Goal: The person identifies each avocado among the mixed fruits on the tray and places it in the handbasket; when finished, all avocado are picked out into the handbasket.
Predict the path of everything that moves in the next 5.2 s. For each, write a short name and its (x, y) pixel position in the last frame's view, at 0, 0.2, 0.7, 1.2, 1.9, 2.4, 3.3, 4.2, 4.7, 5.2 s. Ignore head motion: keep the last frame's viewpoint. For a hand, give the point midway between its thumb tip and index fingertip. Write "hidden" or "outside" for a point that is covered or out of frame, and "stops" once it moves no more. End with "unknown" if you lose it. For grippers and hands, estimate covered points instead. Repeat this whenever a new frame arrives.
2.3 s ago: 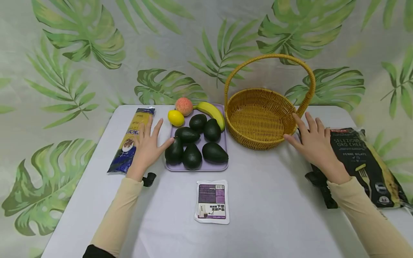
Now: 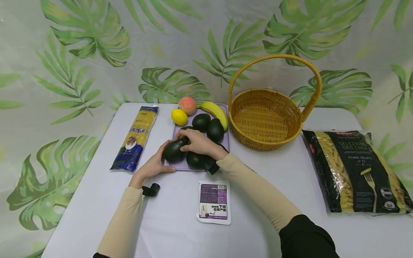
dark green avocado: (175, 150) (177, 152) (186, 137) (226, 115) (258, 106) (251, 106) (247, 110) stops
right hand: (181, 144) (182, 145) (195, 129) (236, 107) (263, 96) (253, 98) (250, 102) (239, 119) (221, 147) (213, 154)

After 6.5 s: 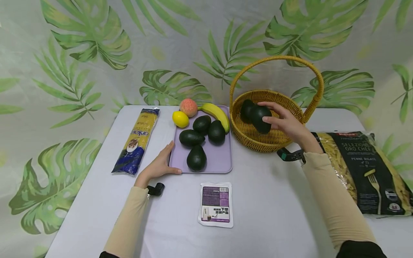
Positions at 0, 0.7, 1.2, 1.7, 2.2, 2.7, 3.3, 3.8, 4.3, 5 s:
dark green avocado: (261, 119) (269, 103) (268, 108) stops
dark green avocado: (196, 158) (196, 158) (196, 158) (196, 158) (196, 158) (196, 158) (196, 158) (196, 158) (196, 160) (211, 152)
right hand: (262, 111) (270, 96) (267, 101) (266, 103) (271, 101) (264, 117) (235, 143) (206, 155) (192, 160) (211, 153)

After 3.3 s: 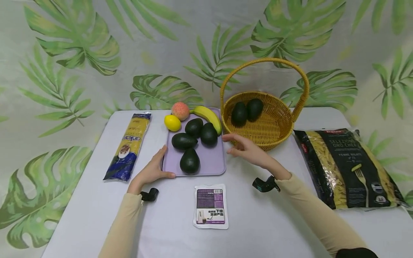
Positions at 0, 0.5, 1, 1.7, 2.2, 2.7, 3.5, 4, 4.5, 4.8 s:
dark green avocado: (190, 162) (190, 162) (190, 163) (203, 155) (243, 127) (268, 114) (270, 111) (269, 117) stops
right hand: (227, 144) (199, 157) (185, 163) (203, 155) (243, 126) (269, 110) (267, 107) (266, 112) (265, 108) (254, 113)

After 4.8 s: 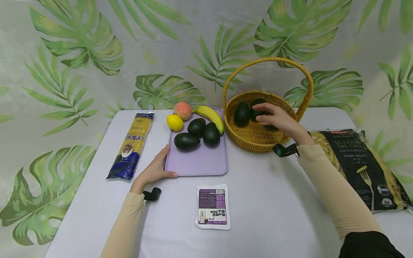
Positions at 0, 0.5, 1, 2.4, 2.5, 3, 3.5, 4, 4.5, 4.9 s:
dark green avocado: (212, 135) (212, 135) (212, 135) (219, 135) (224, 132) (252, 116) (250, 118) (243, 124) (240, 128) (241, 129)
right hand: (257, 113) (226, 128) (212, 134) (219, 133) (225, 130) (253, 112) (247, 116) (240, 122) (243, 123) (249, 119)

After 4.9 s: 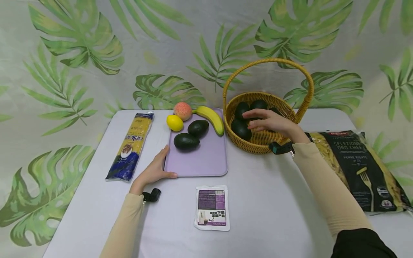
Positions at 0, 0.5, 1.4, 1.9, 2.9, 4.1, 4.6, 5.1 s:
dark green avocado: (187, 142) (187, 142) (186, 142) (186, 143) (252, 125) (263, 125) (258, 127) (257, 129)
right hand: (249, 120) (220, 128) (185, 140) (183, 143) (255, 121) (263, 122) (259, 123) (265, 118)

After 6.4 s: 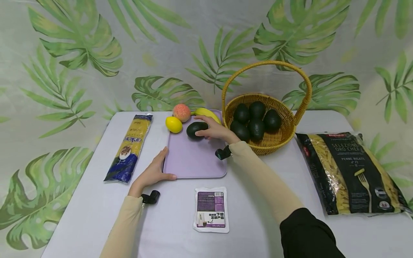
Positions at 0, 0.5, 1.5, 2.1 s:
dark green avocado: (197, 130) (196, 131) (255, 123) (275, 130)
right hand: (198, 125) (195, 127) (253, 119) (274, 126)

